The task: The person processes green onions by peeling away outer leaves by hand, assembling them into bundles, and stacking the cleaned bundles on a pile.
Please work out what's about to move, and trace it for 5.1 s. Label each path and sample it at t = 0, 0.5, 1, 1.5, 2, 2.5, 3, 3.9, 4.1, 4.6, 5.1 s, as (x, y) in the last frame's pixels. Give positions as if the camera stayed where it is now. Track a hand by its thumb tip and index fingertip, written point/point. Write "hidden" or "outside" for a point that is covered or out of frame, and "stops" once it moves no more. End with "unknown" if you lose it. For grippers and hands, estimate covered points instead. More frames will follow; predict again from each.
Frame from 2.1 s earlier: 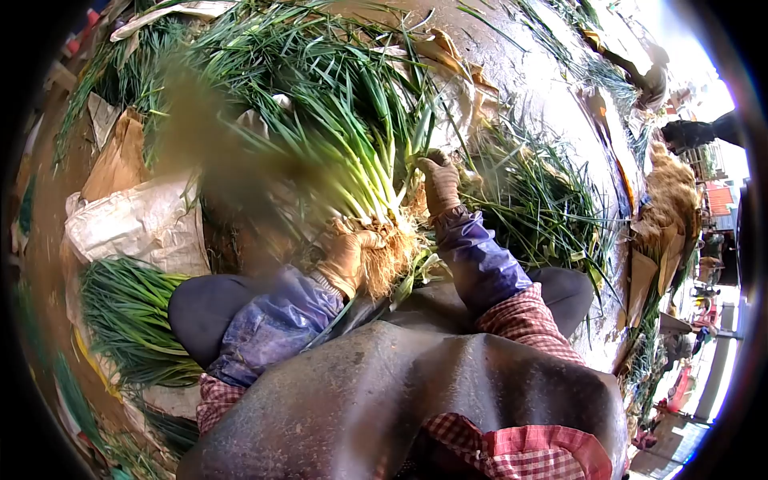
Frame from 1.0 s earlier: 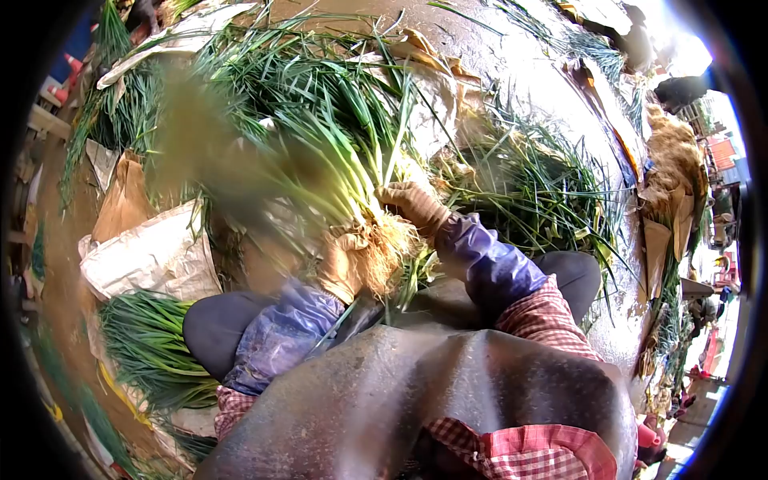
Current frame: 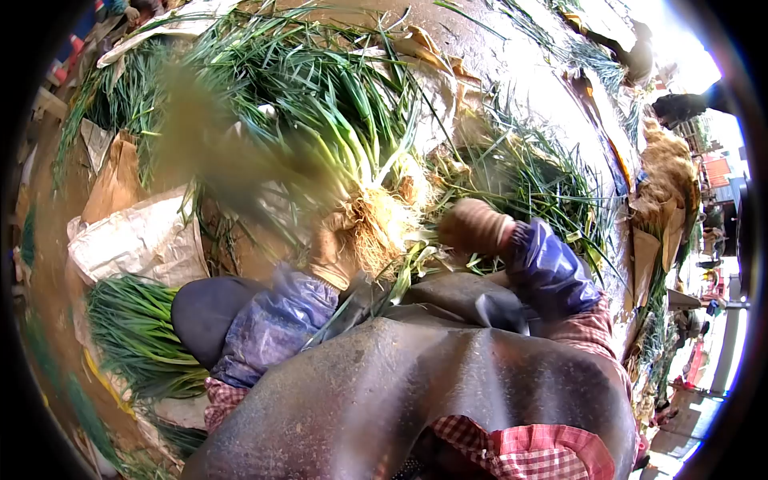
large bunch of green onions: (348, 150) (359, 180) (353, 168) (358, 180) (367, 185) (372, 185) (402, 176) (362, 191) (371, 174) (361, 226) (387, 196)
left hand: (342, 218)/(353, 199) (405, 246)/(408, 234) (430, 237)/(431, 209) (384, 192)/(386, 183) (425, 261)/(420, 255) (458, 310)/(454, 297) (449, 284)/(456, 270) (435, 326)/(446, 301) (432, 354)/(428, 324) (377, 262)/(385, 245) (429, 300)/(434, 296)
right hand: (449, 238)/(455, 235) (409, 240)/(399, 216) (455, 222)/(436, 205) (480, 242)/(468, 237) (449, 245)/(445, 251) (447, 212)/(433, 209) (522, 209)/(497, 210) (464, 231)/(437, 227) (483, 210)/(456, 200) (455, 295)/(429, 249) (536, 209)/(511, 169)

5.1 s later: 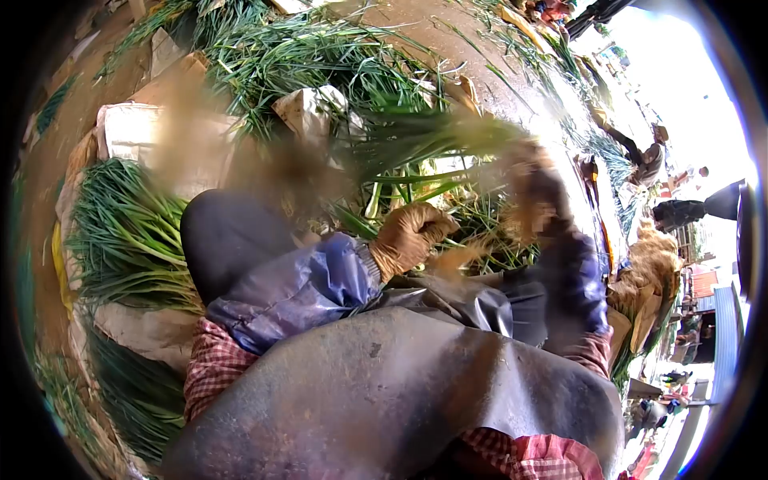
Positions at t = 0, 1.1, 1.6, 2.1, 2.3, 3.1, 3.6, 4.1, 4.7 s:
large bunch of green onions: (438, 138) (559, 171) (543, 202) (514, 228) (525, 169) (537, 18) (415, 129) (409, 137) (396, 144)
left hand: (444, 225)/(448, 225) (400, 298)/(429, 283) (429, 110)/(437, 91) (504, 193)/(519, 168) (490, 149)/(508, 104) (411, 213)/(418, 200) (396, 179)/(399, 178) (433, 174)/(438, 171) (424, 174)/(417, 171)
right hand: (533, 166)/(520, 142) (633, 182)/(629, 172) (599, 214)/(589, 180) (528, 243)/(528, 180) (593, 183)/(586, 154) (594, 72)/(591, 66) (499, 136)/(482, 128) (484, 182)/(462, 167) (442, 193)/(441, 175)

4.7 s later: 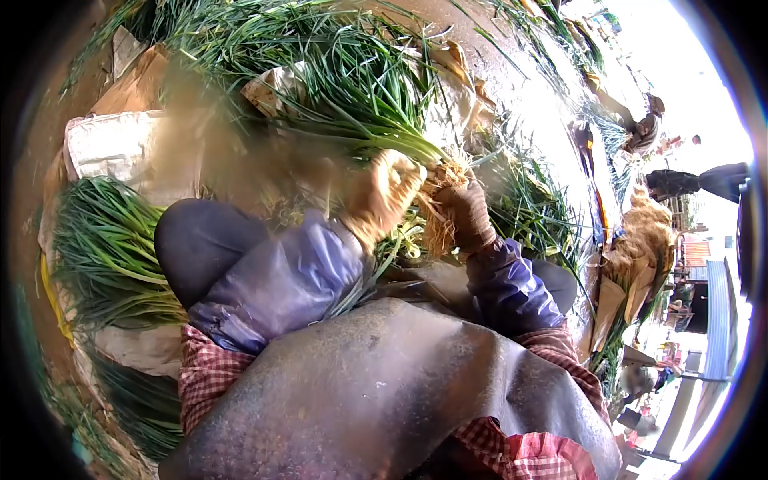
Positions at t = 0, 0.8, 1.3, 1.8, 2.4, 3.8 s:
large bunch of green onions: (384, 134) (402, 136) (339, 158) (311, 135) (288, 195) (291, 212)
left hand: (418, 173)/(410, 169) (370, 163)/(412, 181) (347, 203)/(372, 198) (335, 287)/(357, 247) (257, 384)/(249, 343) (244, 375)/(242, 338)
right hand: (439, 191)/(437, 168) (456, 194)/(447, 161) (454, 253)/(430, 215) (420, 233)/(357, 208) (540, 173)/(541, 175) (336, 252)/(337, 238)

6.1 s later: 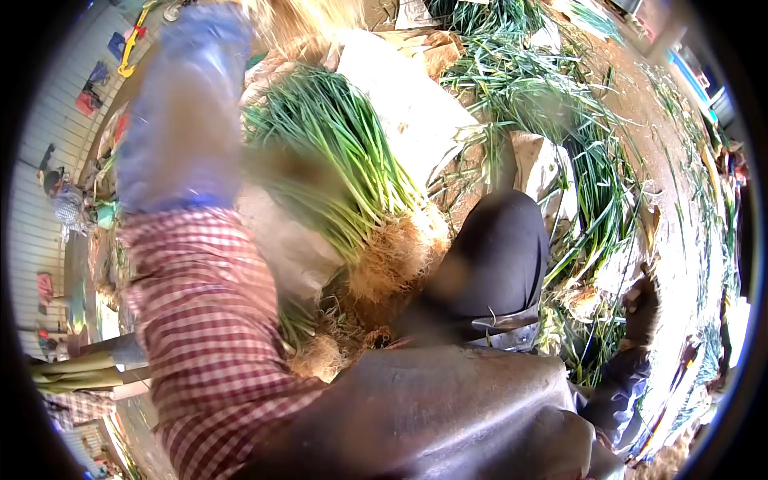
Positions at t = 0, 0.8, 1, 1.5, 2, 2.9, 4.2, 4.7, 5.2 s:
large bunch of green onions: (294, 18) (334, 166) (333, 169) (355, 166) (355, 166) (355, 166) hidden hidden hidden
left hand: outside (366, 196)/(369, 196) (369, 197)/(357, 201) (325, 102)/(306, 89) (330, 115)/(310, 110) (289, 71)/(291, 70) (594, 266)/(596, 259) (602, 274)/(603, 276) (606, 257)/(604, 261)
right hand: (647, 278)/(641, 266) (609, 284)/(603, 281) (607, 293)/(603, 290) (597, 313)/(593, 311) (595, 311)/(592, 308) (591, 309)/(588, 305) (599, 252)/(593, 258) (624, 241)/(612, 238) (631, 234)/(626, 230)

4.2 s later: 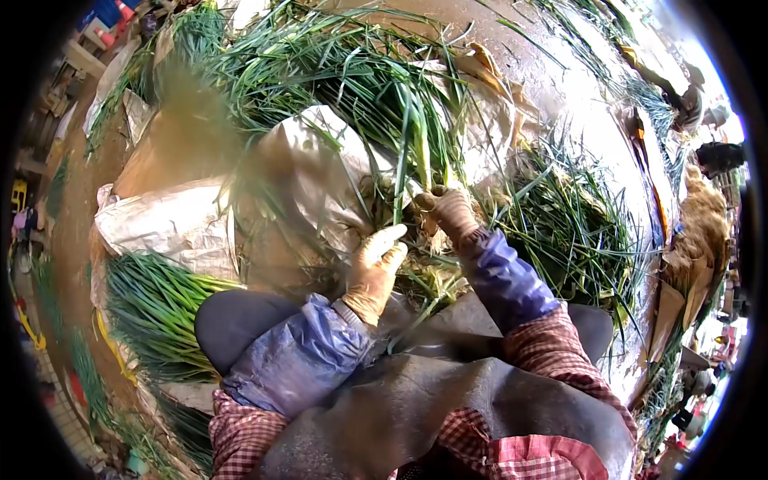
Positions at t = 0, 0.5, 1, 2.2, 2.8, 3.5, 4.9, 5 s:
small bunch of green onions: (421, 144) (409, 151) (408, 167) (418, 172) (428, 200) (329, 186) (396, 174) (401, 185)
left hand: (403, 247)/(403, 231) (419, 247)/(427, 243) (402, 237)/(411, 232) (393, 233)/(412, 244) (400, 247)/(415, 243) (375, 220)/(389, 218) (415, 218)/(430, 232) (421, 232)/(433, 244)
right hand: (416, 196)/(418, 201) (415, 192)/(400, 196) (427, 159)/(418, 158) (401, 225)/(393, 213) (425, 277)/(422, 274) (513, 272)/(516, 270) (440, 195)/(429, 194) (435, 210)/(427, 205)

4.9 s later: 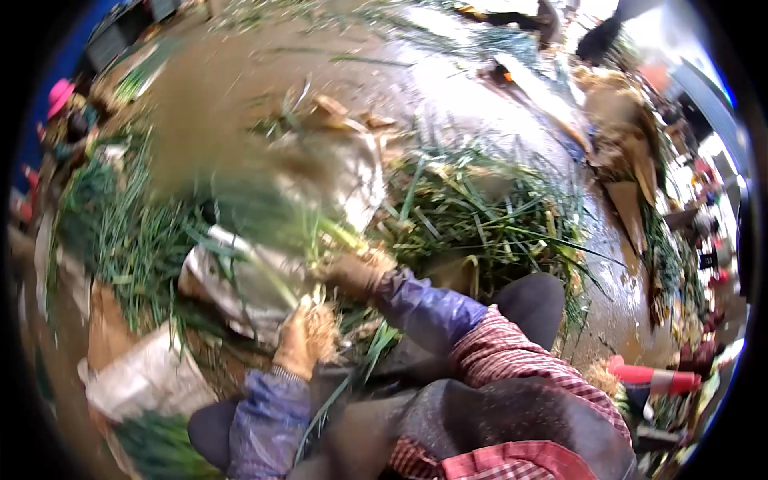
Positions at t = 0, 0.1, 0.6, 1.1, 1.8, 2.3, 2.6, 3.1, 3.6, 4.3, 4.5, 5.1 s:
small bunch of green onions: (270, 274) (278, 281) (276, 276) (271, 270) (263, 285) (248, 287) (247, 288) (259, 290) (275, 278) (285, 283) stops
left hand: (304, 300)/(324, 304) (313, 309)/(330, 313) (299, 306)/(308, 303) (323, 317)/(320, 310) (304, 321)/(310, 320) (285, 322)/(286, 304) (289, 323)/(286, 307) (297, 314)/(302, 308) (286, 317)/(300, 311) (325, 330)/(322, 324) (326, 332)/(321, 323) (298, 324)/(299, 320)
right hand: (307, 274)/(302, 276) (313, 287)/(306, 285) (355, 262)/(356, 272) (290, 306)/(287, 303) (313, 320)/(317, 318) (361, 338)/(367, 325) (364, 261)/(366, 249) (317, 291)/(315, 299) (454, 237)/(443, 229) (308, 313)/(303, 302) (311, 279)/(308, 281) (326, 329)/(330, 326)

